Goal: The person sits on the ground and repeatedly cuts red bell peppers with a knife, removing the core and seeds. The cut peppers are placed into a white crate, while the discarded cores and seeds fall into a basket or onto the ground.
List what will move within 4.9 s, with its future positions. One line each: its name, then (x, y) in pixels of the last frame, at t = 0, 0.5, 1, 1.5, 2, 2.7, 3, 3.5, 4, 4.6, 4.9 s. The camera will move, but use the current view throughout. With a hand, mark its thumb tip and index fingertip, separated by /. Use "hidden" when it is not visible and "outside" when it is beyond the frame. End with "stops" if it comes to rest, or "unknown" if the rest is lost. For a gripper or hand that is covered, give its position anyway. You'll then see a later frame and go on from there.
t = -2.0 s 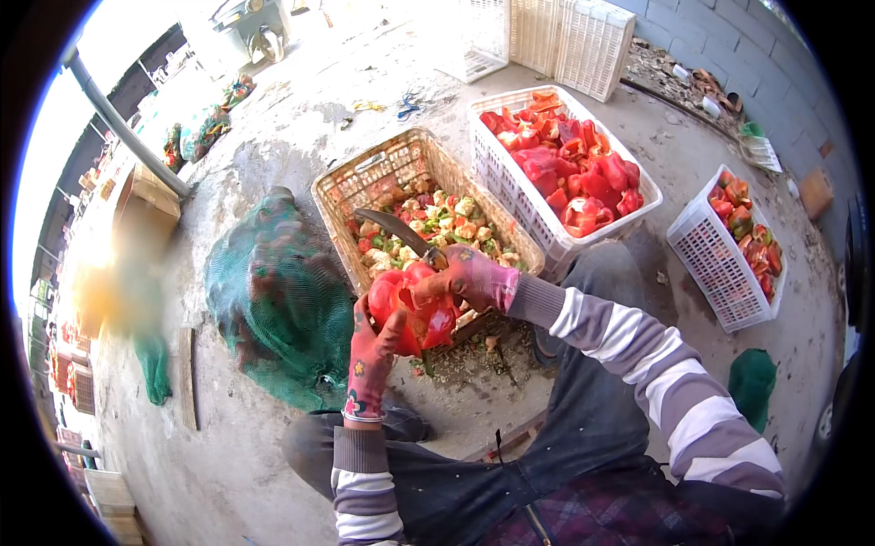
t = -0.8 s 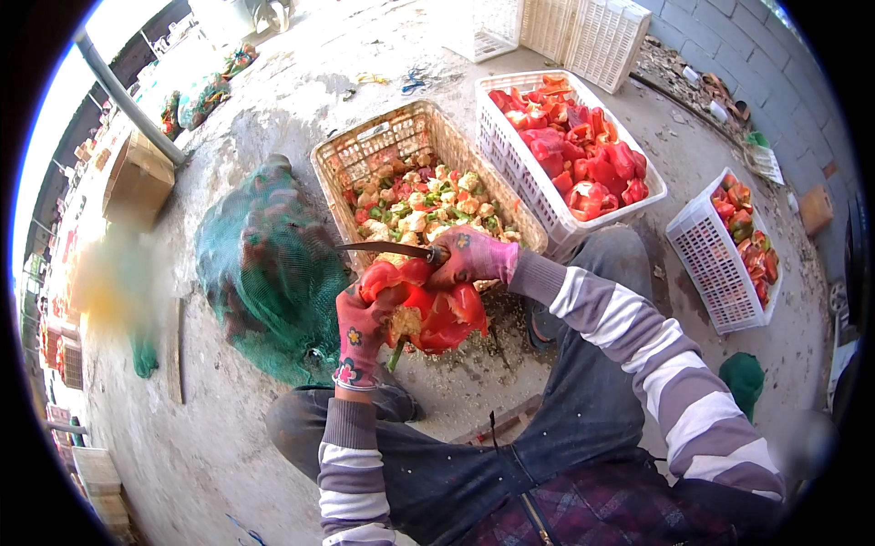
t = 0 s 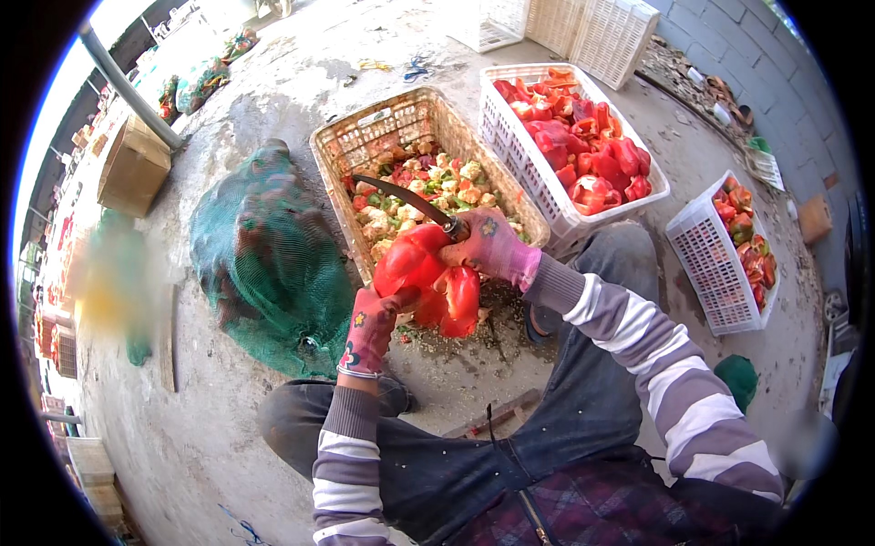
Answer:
curved knife: (422, 206) (440, 183) (500, 132) (440, 196) (437, 209) (447, 225) (479, 205) (570, 137) (679, 94) (666, 122) (606, 47)
red bell pepper: (429, 278) (435, 270) (467, 213) (461, 266) (429, 261) (432, 277) (442, 270) (381, 236) (522, 80) (606, 117) (606, 117)
left hand: (404, 293)/(412, 281) (405, 277)/(380, 254) (343, 242)/(328, 240) (442, 254)/(428, 218) (394, 241)/(393, 228) (398, 256)/(395, 251) (388, 249)/(394, 241) (347, 243)/(360, 233) (507, 84)/(504, 78) (492, 221)/(484, 202) (426, 260)/(422, 238)
right hand: (443, 256)/(457, 250) (454, 244)/(466, 243) (496, 198)/(494, 200) (464, 248)/(473, 241) (455, 258)/(469, 249) (465, 275)/(479, 262) (485, 256)/(500, 247) (555, 188)/(555, 182) (661, 119)/(671, 118) (648, 146)/(654, 146) (603, 65)/(617, 56)

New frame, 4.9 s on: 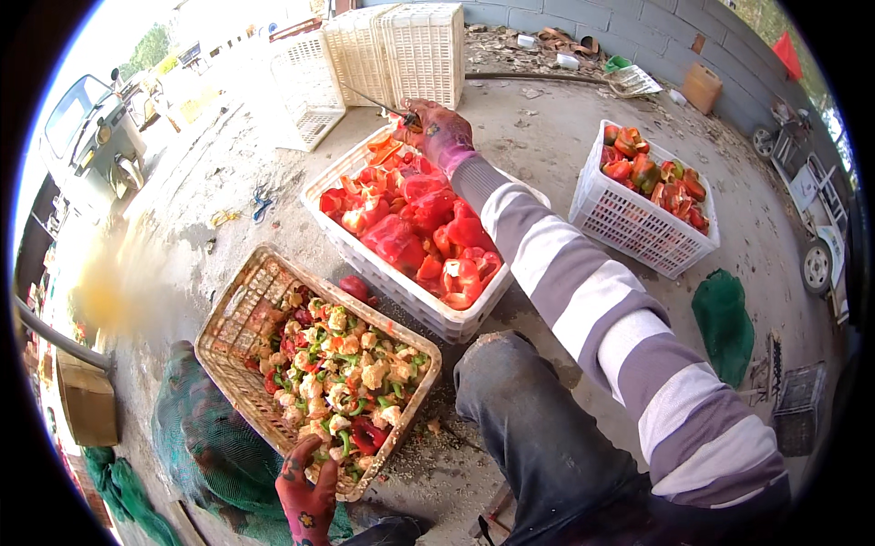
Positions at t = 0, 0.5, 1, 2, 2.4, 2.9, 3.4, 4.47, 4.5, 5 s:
curved knife: (387, 108) (324, 225) (309, 404) (341, 410) (349, 408) (365, 420) (372, 434) (356, 472) (355, 473) (300, 490)
red bell pepper: hidden hidden hidden hidden hidden hidden hidden (311, 507) (316, 509) outside
green mesh sack of peppers: (219, 448) (219, 448) (219, 448) (246, 472) (241, 477) (232, 467) (225, 463) (219, 477) (216, 474) (207, 537)
left hand: (330, 466)/(316, 446) outside/(236, 530) (346, 529)/(337, 527) (308, 477)/(313, 472) (308, 498)/(287, 489) (262, 477)/(259, 476) (217, 473)/(204, 468) (314, 506)/(313, 505) (319, 509)/(318, 507) outside
right hand: (393, 134)/(405, 109) (348, 286)/(346, 279) (347, 459)/(347, 442) (382, 463)/(374, 449) (396, 456)/(374, 454) (405, 466)/(375, 454) (396, 464)/(377, 457) (373, 490)/(353, 477) (374, 491)/(353, 477) (349, 521)/(337, 504)

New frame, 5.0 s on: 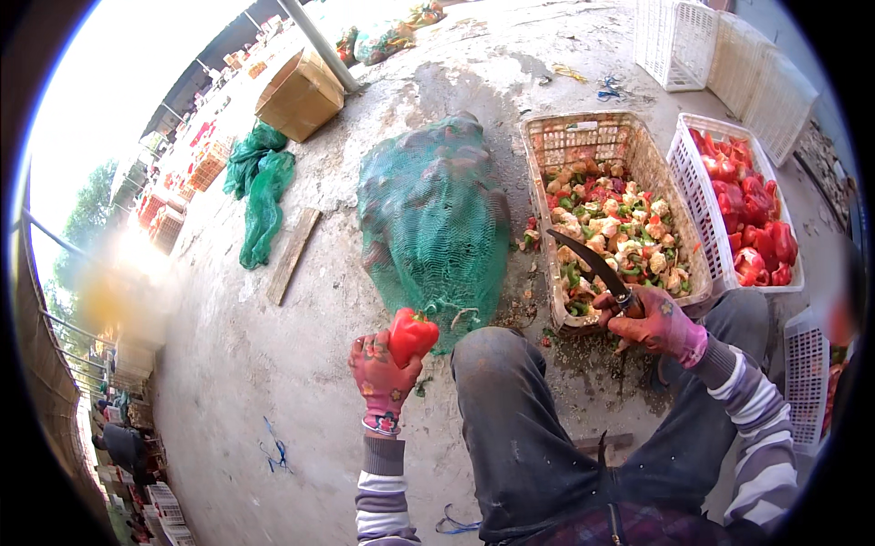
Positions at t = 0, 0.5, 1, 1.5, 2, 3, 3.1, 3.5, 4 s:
curved knife: (599, 268) (566, 319) (576, 293) (640, 282) (609, 237) (639, 254) (644, 248) (643, 237) (642, 245)
red bell pepper: (412, 336) (470, 267) (553, 265) (529, 275) (594, 305) (615, 332) (613, 329) (615, 321) (609, 297)
left hand: (408, 353)/(387, 334) (482, 306)/(428, 260) (554, 295)/(529, 263) (522, 285)/(506, 265) (586, 325)/(573, 282) (613, 331)/(595, 296) (611, 327)/(597, 295) (604, 316)/(593, 285) (612, 320)/(600, 291)
right hand: (612, 323)/(601, 306) (587, 384)/(578, 356) (593, 348)/(600, 320) (634, 350)/(634, 328) (609, 312)/(596, 281) (635, 329)/(624, 315) (640, 321)/(623, 308) (648, 304)/(621, 289) (641, 274)/(616, 294)

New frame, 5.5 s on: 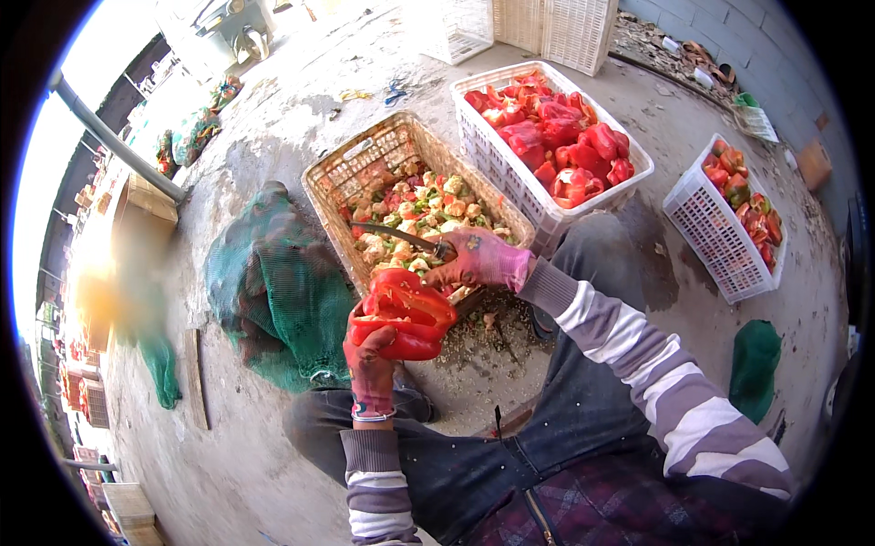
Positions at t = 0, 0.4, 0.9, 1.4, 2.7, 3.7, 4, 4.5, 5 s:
curved knife: (407, 238) (414, 244) (448, 219) (431, 200) (538, 162) (696, 187) (611, 164) (423, 219) (446, 206)
red bell pepper: (403, 315) (410, 295) (401, 328) (398, 320) (460, 312) (553, 169) stops
left hand: (385, 329)/(373, 298) (420, 311)/(407, 298) (414, 336)/(422, 341) (410, 315)/(412, 312) (482, 310)/(475, 307) (523, 145)/(523, 148) (420, 214)/(421, 214) (332, 324)/(335, 324) (356, 379)/(358, 380)
right hand: (424, 281)/(428, 250) (421, 278)/(438, 262) (452, 250)/(459, 239) (463, 223)/(460, 205) (550, 180)/(542, 166) (674, 218)/(658, 212) (602, 208)/(587, 210) (453, 257)/(443, 226) (455, 257)/(450, 243)

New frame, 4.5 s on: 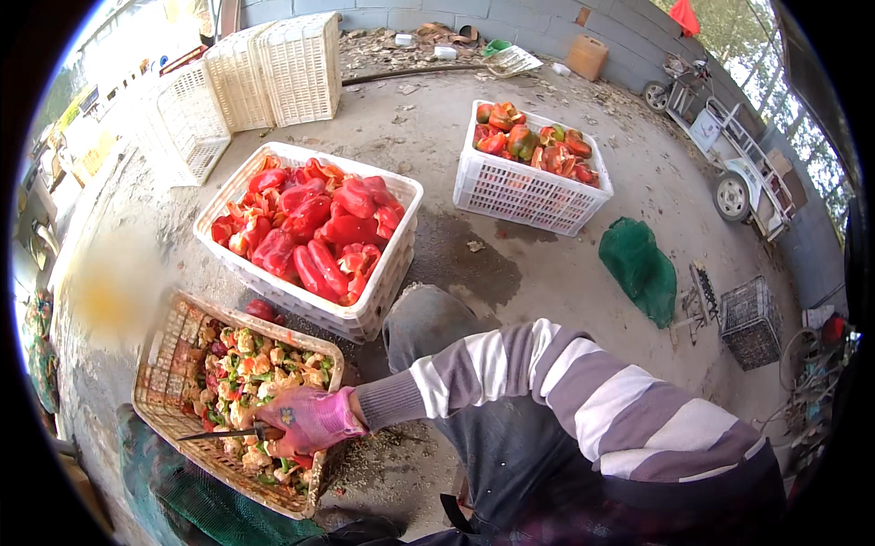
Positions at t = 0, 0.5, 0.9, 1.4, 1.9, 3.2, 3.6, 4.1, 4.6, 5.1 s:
curved knife: (230, 434) (239, 406) (255, 422) (272, 423) (268, 413) (262, 392) (262, 393) stops
green mesh sack of peppers: (191, 498) (191, 498) (207, 518) (215, 520) (230, 519) (239, 537) (239, 539) (244, 541) (242, 540) (235, 536)
left hand: (252, 524)/(254, 519) (313, 540)/(316, 539) (290, 537)/(284, 536) (265, 518)/(271, 511) outside outside outside outside outside outside
right hand: (278, 452)/(250, 424) (281, 450)/(269, 431) (299, 466)/(277, 445) (308, 469)/(299, 440) (313, 462)/(306, 422) (303, 431)/(291, 404) (307, 435)/(298, 409) (301, 443)/(294, 414) stops

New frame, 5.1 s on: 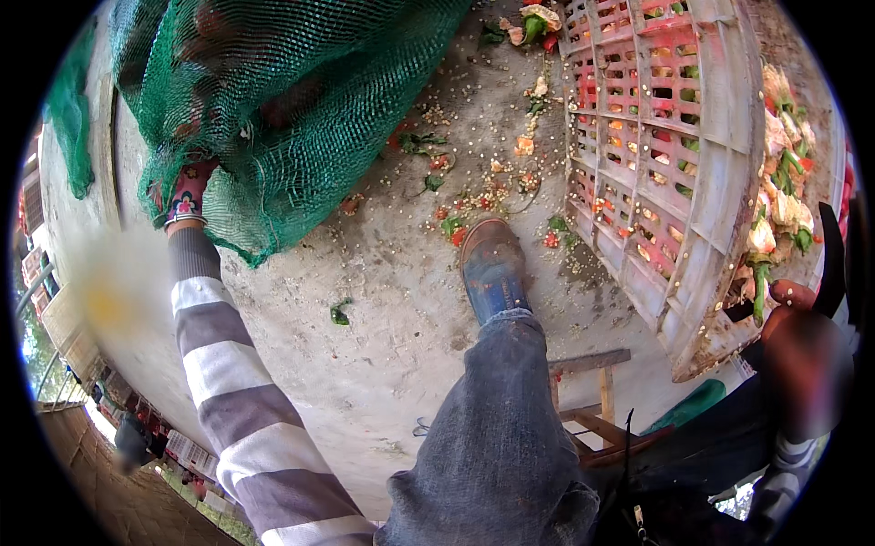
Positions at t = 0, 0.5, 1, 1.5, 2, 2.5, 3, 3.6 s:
curved knife: (831, 273) (819, 358) (741, 437) hidden hidden (812, 433) (760, 387) hidden
red bell pepper: hidden (351, 263) outside hidden (802, 443) (817, 443) hidden (784, 464)
green mesh sack of peppers: (273, 96) outside stops
left hand: (217, 152)/(206, 140) (371, 285)/(332, 241) outside unknown
right hand: (780, 343)/(783, 286) (762, 405)/(771, 348) (707, 482)/(718, 447) unknown

